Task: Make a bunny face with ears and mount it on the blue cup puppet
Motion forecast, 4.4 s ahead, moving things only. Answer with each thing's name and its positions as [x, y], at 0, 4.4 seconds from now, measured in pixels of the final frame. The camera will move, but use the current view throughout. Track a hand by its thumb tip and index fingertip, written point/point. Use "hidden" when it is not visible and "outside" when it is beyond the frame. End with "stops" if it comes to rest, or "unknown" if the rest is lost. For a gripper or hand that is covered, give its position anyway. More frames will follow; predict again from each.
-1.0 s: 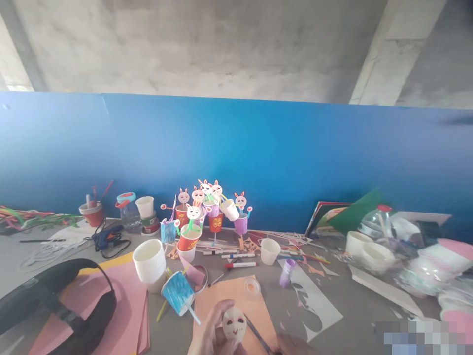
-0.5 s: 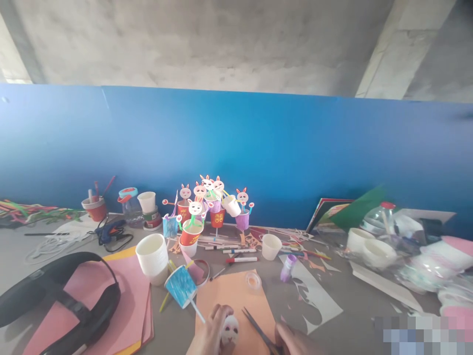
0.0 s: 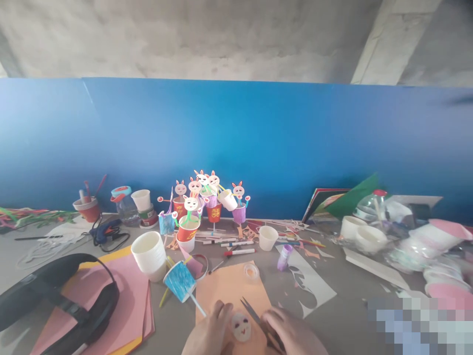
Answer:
black-handled scissors: [263, 326] outside
black marker with white barrel: [218, 265] [239, 283]
left hand: [221, 347]/[232, 315] [219, 304]/[222, 302]
right hand: [276, 351]/[262, 336] [237, 286]/[240, 290]

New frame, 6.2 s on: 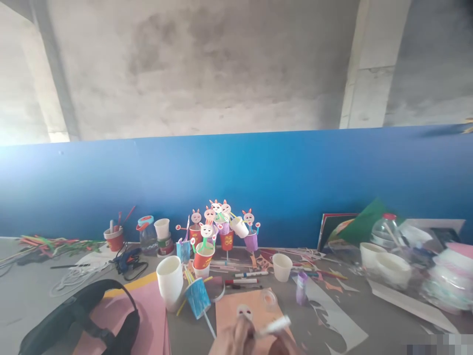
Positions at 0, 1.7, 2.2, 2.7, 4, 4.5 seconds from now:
black marker with white barrel: [271, 328] hidden hidden outside outside outside
left hand: [244, 330]/[249, 336] [230, 287]/[231, 291] outside outside outside outside

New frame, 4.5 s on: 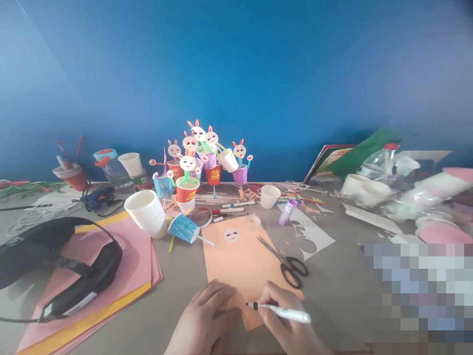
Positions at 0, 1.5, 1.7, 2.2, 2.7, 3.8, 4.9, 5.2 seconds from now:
black marker with white barrel: [279, 311] [280, 315] [281, 316] [282, 319] [291, 314] [281, 311] [285, 315] [286, 317]
right hand: [261, 305]/[270, 316] [262, 311]/[271, 318] [263, 313]/[272, 320] [267, 319]/[276, 323] [271, 310]/[278, 320] [263, 306]/[271, 315] [269, 312]/[278, 319] [270, 316]/[279, 323]

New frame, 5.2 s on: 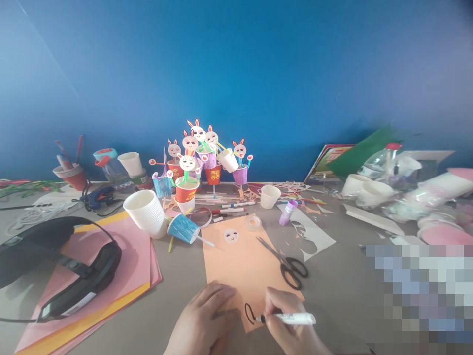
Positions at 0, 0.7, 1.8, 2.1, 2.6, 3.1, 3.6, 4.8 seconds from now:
black marker with white barrel: [286, 319] [287, 304] [287, 309] [287, 311] [288, 315] [290, 317] [291, 308] [289, 310]
right hand: [270, 317]/[279, 324] [267, 300]/[274, 309] [269, 305]/[278, 314] [270, 307]/[280, 315] [272, 314]/[280, 319] [276, 319]/[283, 323] [274, 305]/[282, 314] [272, 304]/[281, 314]

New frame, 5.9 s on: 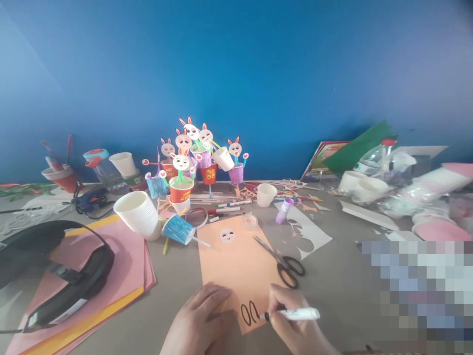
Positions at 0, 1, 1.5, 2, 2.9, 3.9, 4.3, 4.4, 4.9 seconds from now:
black marker with white barrel: [290, 315] [287, 305] [289, 302] [299, 264] [278, 250] [287, 260] [213, 200] hidden hidden
left hand: [221, 320]/[237, 319] [220, 320]/[236, 320] [222, 316]/[234, 317] [221, 293]/[228, 285] [230, 232]/[233, 237] [255, 257]/[251, 270] [217, 200]/[216, 202] [215, 204]/[212, 201] [220, 212]/[218, 207]
right hand: [273, 313]/[282, 320] [267, 297]/[272, 311] [269, 289]/[264, 295] [277, 253]/[272, 252] [260, 241]/[260, 248] [271, 250]/[274, 258] [247, 240]/[241, 237] [243, 244]/[240, 242] [238, 248]/[236, 249]

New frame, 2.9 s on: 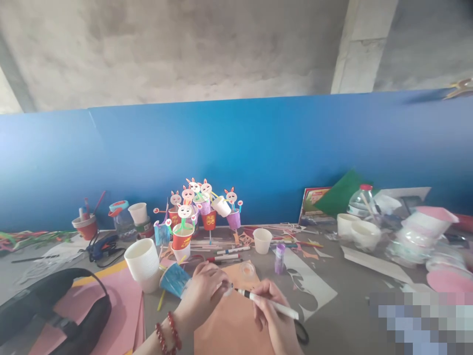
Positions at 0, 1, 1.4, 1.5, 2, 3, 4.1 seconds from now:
black marker with white barrel: [268, 303] [275, 314] [211, 247] hidden hidden [219, 264] [219, 264]
red marker with white barrel: [224, 257] [224, 257] [224, 257] [224, 257] [224, 259] [256, 297] [258, 305]
left hand: [224, 282]/[227, 289] [247, 314]/[244, 332] [214, 247]/[214, 249] [213, 251]/[211, 249] [218, 261]/[217, 255] [234, 290]/[235, 295] [244, 325]/[234, 337]
right hand: [252, 293]/[255, 303] [263, 304]/[268, 316] [240, 292]/[237, 291] [237, 298]/[235, 296] [232, 303]/[232, 306] [244, 291]/[238, 298] [243, 298]/[253, 314]

